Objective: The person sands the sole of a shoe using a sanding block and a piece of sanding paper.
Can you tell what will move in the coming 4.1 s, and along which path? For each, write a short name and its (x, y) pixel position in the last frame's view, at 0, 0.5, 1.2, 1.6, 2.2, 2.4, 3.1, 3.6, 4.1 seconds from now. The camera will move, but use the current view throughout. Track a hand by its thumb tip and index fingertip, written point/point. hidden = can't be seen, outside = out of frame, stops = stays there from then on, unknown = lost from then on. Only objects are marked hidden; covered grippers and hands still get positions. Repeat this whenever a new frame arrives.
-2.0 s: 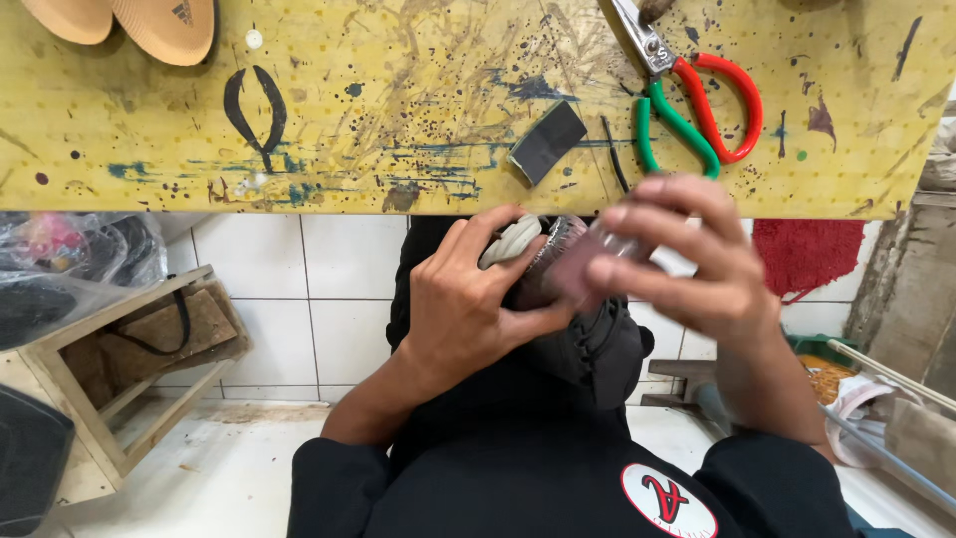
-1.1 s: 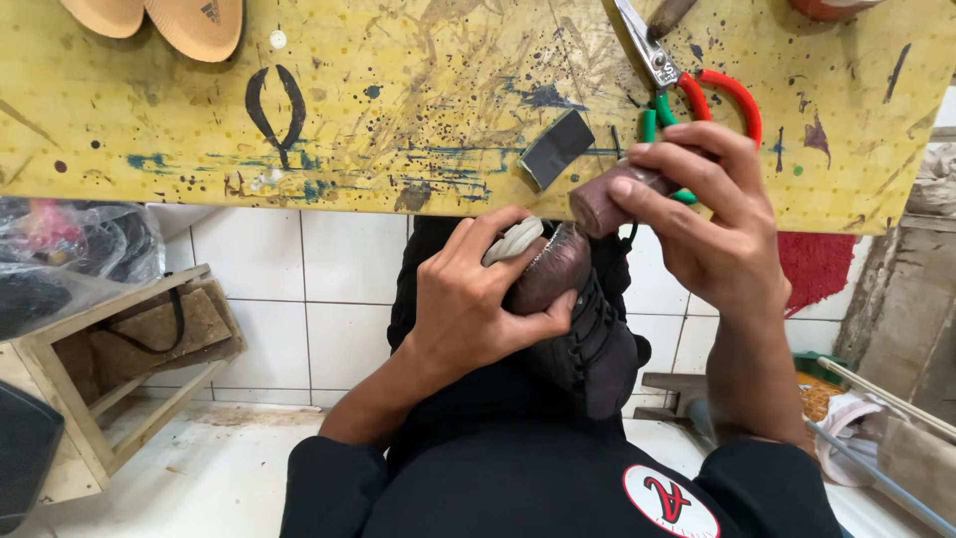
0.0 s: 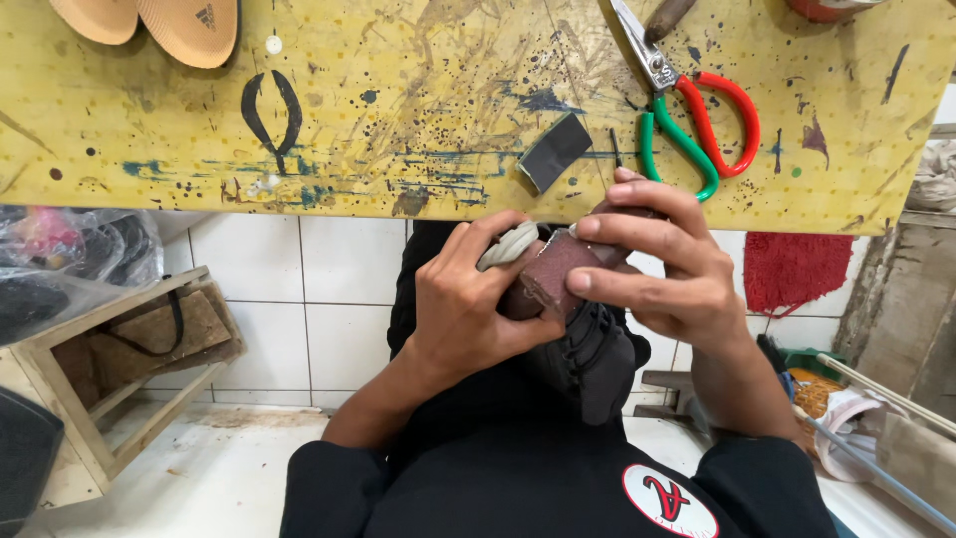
dark grey lace-up shoe: (572, 329) (568, 324) (553, 337) (530, 332) (523, 332) (517, 333) (536, 337) (561, 335) (576, 331)
maroon cylindrical sanding block: (587, 260) (580, 232) (547, 279) (537, 268) (555, 251) (591, 233) (589, 253) (616, 247) (681, 235)
left hand: (554, 295)/(541, 244) (546, 289)/(533, 240) (545, 295)/(524, 254) (525, 297)/(515, 263) (518, 301)/(511, 266) (510, 307)/(504, 268) (560, 302)/(542, 263) (584, 279)/(555, 251) (588, 289)/(570, 252)
right hand: (611, 286)/(571, 280) (610, 236)/(587, 228) (561, 291)/(540, 297) (558, 269)/(531, 268) (567, 267)/(539, 240) (620, 245)/(594, 215) (593, 274)/(567, 250) (612, 266)/(596, 250) (671, 261)/(706, 208)

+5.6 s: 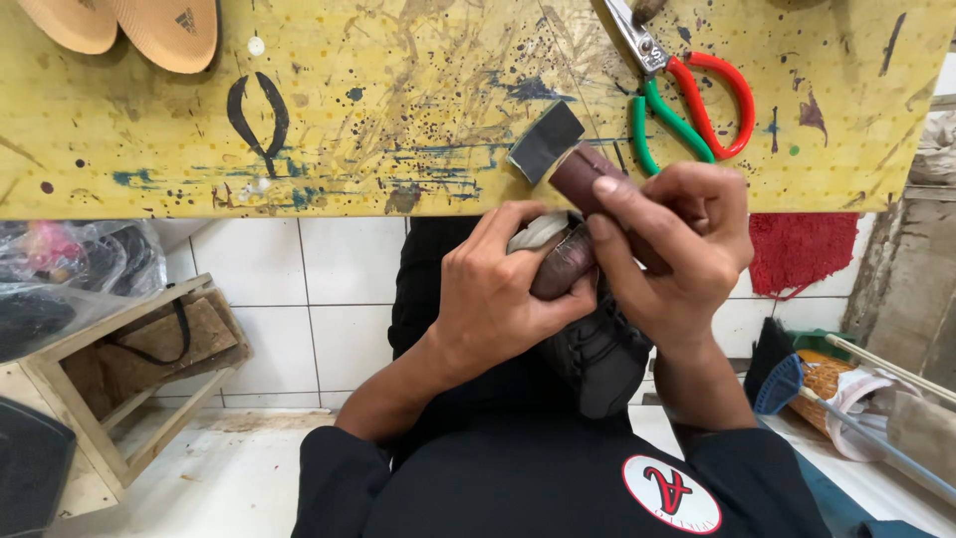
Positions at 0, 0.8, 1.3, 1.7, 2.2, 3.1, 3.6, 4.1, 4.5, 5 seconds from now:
dark grey lace-up shoe: (583, 327) (573, 318) (567, 315) (561, 319) (562, 320) (559, 317) (499, 336) (497, 334) (483, 340) (489, 327)
maroon cylindrical sanding block: (612, 205) (613, 286) (623, 264) (587, 187) (562, 229) (610, 234) (678, 139) (773, 76) (779, 71) (780, 68)
left hand: (583, 271)/(563, 240) (572, 279)/(555, 235) (563, 279)/(554, 238) (557, 285)/(544, 246) (557, 296)/(552, 244) (555, 294)/(562, 241) (476, 269)/(498, 231) (492, 259)/(528, 222) (505, 311)/(526, 235) (497, 285)/(515, 218)
right hand: (599, 203)/(611, 182) (601, 320)/(621, 297) (628, 298)/(641, 254) (586, 207)/(594, 156) (558, 248)/(554, 208) (624, 243)/(613, 217) (702, 160)/(699, 116) (759, 106)/(771, 60) (742, 93)/(773, 29) (769, 84)/(847, 5)

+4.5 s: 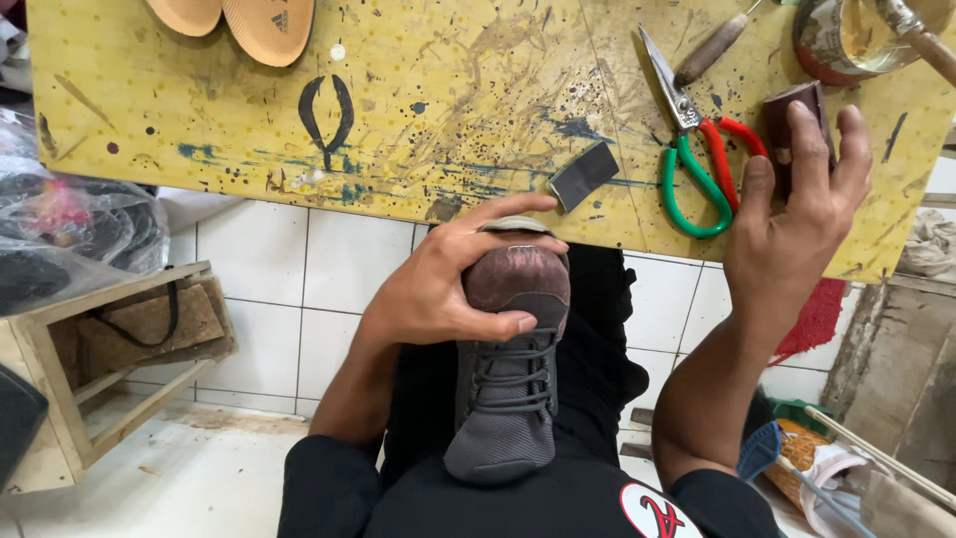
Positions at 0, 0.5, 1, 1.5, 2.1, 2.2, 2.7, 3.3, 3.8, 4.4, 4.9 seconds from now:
dark grey lace-up shoe: (511, 347) (514, 337) (521, 340) (538, 355) (536, 356) (539, 353) (536, 355) (537, 347) (543, 349) (544, 350) (549, 345)
small dark sandpaper piece: (583, 175) (583, 175) (583, 175) (563, 216) (535, 272) (534, 282) (527, 300) (572, 243) hidden hidden hidden
left hand: (537, 321)/(563, 254) (528, 297)/(551, 238) (544, 296)/(546, 229) (553, 311)/(539, 231) (564, 307)/(535, 257) (562, 306)/(546, 232) (559, 313)/(543, 232) (549, 310)/(550, 235) (556, 304)/(540, 247) (548, 295)/(545, 256) (566, 303)/(544, 255)
right hand: (764, 157)/(798, 105) (789, 152)/(864, 94) (641, 204)/(666, 159) (604, 187)/(589, 182) (560, 295)/(535, 269) (551, 301)/(532, 282) (544, 330)/(522, 306) (592, 223)/(579, 200) (562, 267)/(537, 232) (540, 299)/(531, 271) (561, 294)/(555, 258)

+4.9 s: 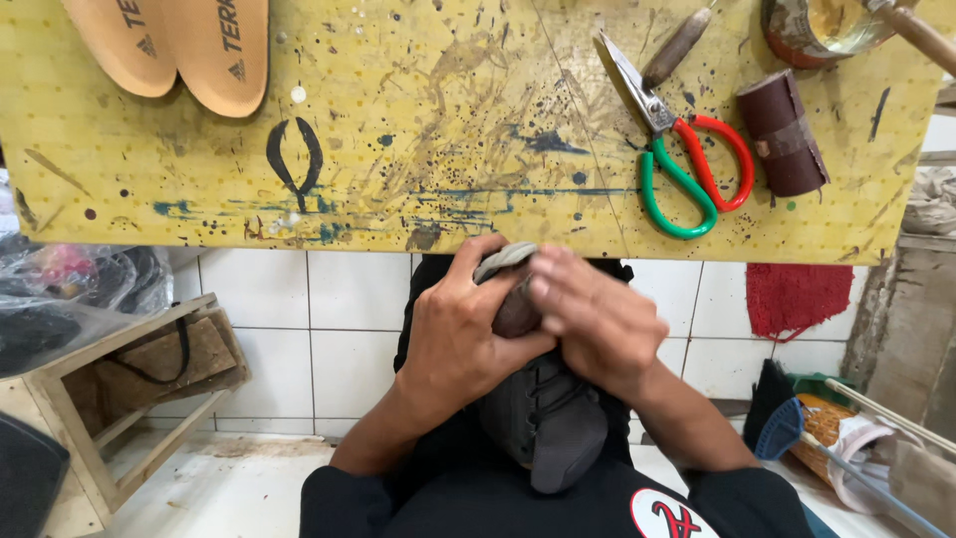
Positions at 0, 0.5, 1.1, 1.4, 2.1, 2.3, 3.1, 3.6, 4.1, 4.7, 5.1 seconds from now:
small dark sandpaper piece: hidden hidden hidden hidden hidden hidden (574, 265) (564, 297) (539, 278) hidden hidden
left hand: (554, 324)/(528, 276) (551, 313)/(531, 280) (549, 314)/(536, 268) (537, 318)/(528, 276) (548, 310)/(527, 285) (546, 311)/(525, 281) (560, 319)/(524, 271) (533, 333)/(507, 289) (537, 317)/(527, 270) (544, 313)/(511, 250) (526, 323)/(481, 244)
right hand: (544, 321)/(536, 285) (531, 319)/(516, 297) (495, 375)/(487, 364) (513, 351)/(501, 337) (540, 330)/(519, 305) (552, 298)/(527, 276) (590, 274)/(571, 256) (567, 309)/(553, 279) (553, 343)/(523, 314) (555, 303)/(544, 286) (540, 355)/(510, 341)

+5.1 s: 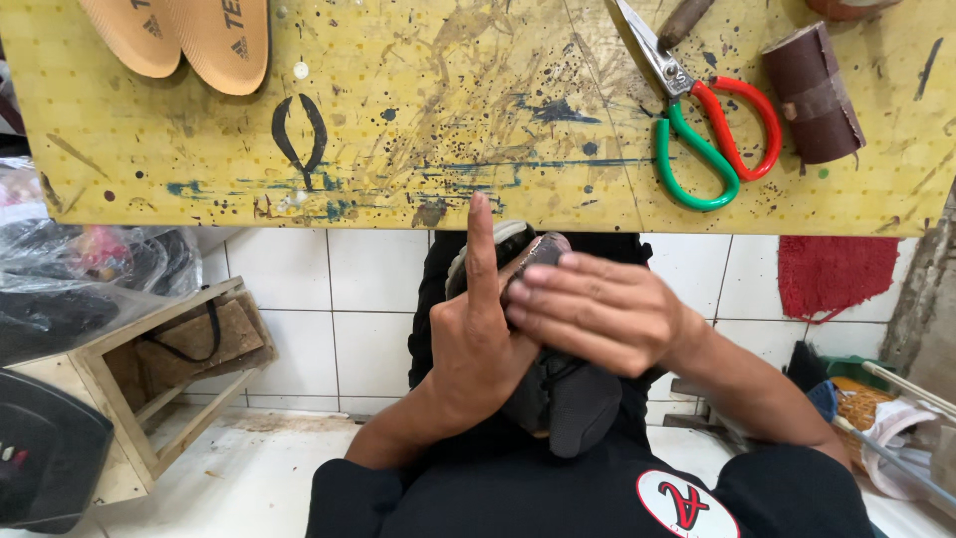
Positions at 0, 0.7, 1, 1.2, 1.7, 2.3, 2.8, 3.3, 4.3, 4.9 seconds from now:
dark grey lace-up shoe: (550, 356) (546, 357) (549, 352) (546, 353) (545, 356) (540, 356) (536, 347) (527, 343) (502, 339) (487, 332)
small dark sandpaper piece: hidden hidden (538, 244) hidden hidden hidden (528, 222) (520, 250) (510, 256) (509, 257)
left hand: (530, 298)/(480, 217) (544, 323)/(469, 241) (541, 319)/(469, 239) (517, 329)/(463, 236) (543, 325)/(463, 240) (514, 326)/(453, 228) (523, 312)/(449, 211) (517, 304)/(456, 221) (514, 280)/(481, 225) (510, 273)/(493, 223)
right hand: (541, 329)/(510, 315) (528, 328)/(503, 309) (538, 323)/(508, 298) (530, 352)/(492, 335) (524, 335)/(498, 312) (519, 348)/(483, 328) (529, 299)/(499, 271) (545, 247)/(497, 237) (522, 276)/(505, 268) (531, 274)/(522, 248)

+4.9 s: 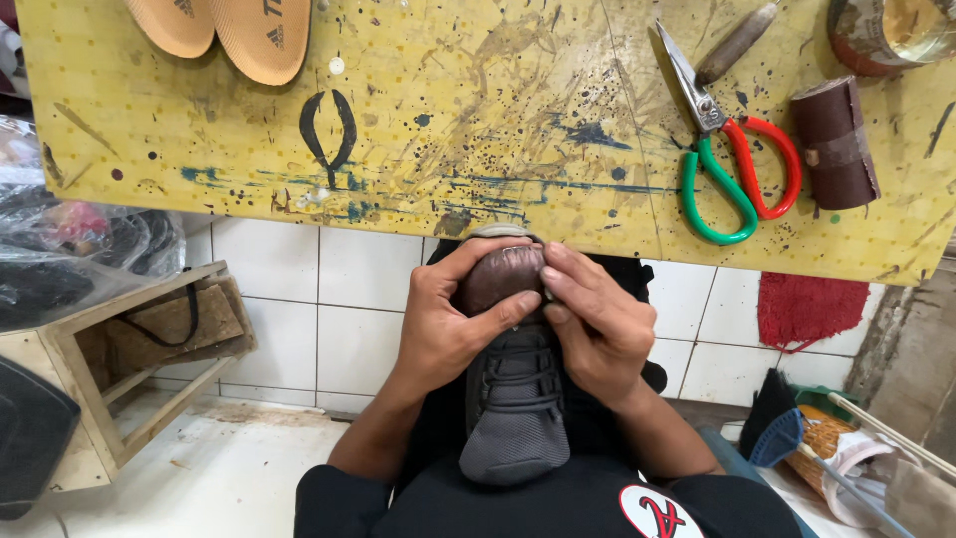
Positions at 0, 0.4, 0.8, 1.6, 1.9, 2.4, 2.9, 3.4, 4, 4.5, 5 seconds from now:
dark grey lace-up shoe: (512, 354) (511, 350) (506, 346) (506, 343) (513, 344) (508, 344) (512, 346) (521, 358) (556, 375) (573, 371) (586, 379)
small dark sandpaper piece: (541, 281) (538, 281) (544, 284) (513, 270) (533, 274) (556, 278) (580, 282) (582, 286) (608, 321) (620, 323) (643, 271)
left hand: (540, 298)/(527, 245) (538, 290)/(527, 261) (534, 282)/(521, 266) (528, 268)/(514, 266) (513, 279)/(502, 286) (517, 276)/(503, 284) (498, 278)/(519, 238) (541, 348)/(569, 261) (576, 310)/(606, 264) (603, 359)/(621, 273) (621, 349)/(594, 272)
right hand: (562, 300)/(554, 273) (542, 302)/(541, 269) (557, 310)/(545, 285) (534, 276)/(510, 268) (535, 291)/(485, 270) (527, 298)/(480, 279) (606, 301)/(585, 279) (594, 299)/(583, 274) (621, 292)/(596, 299) (614, 353)/(616, 314) (644, 287)/(636, 269)

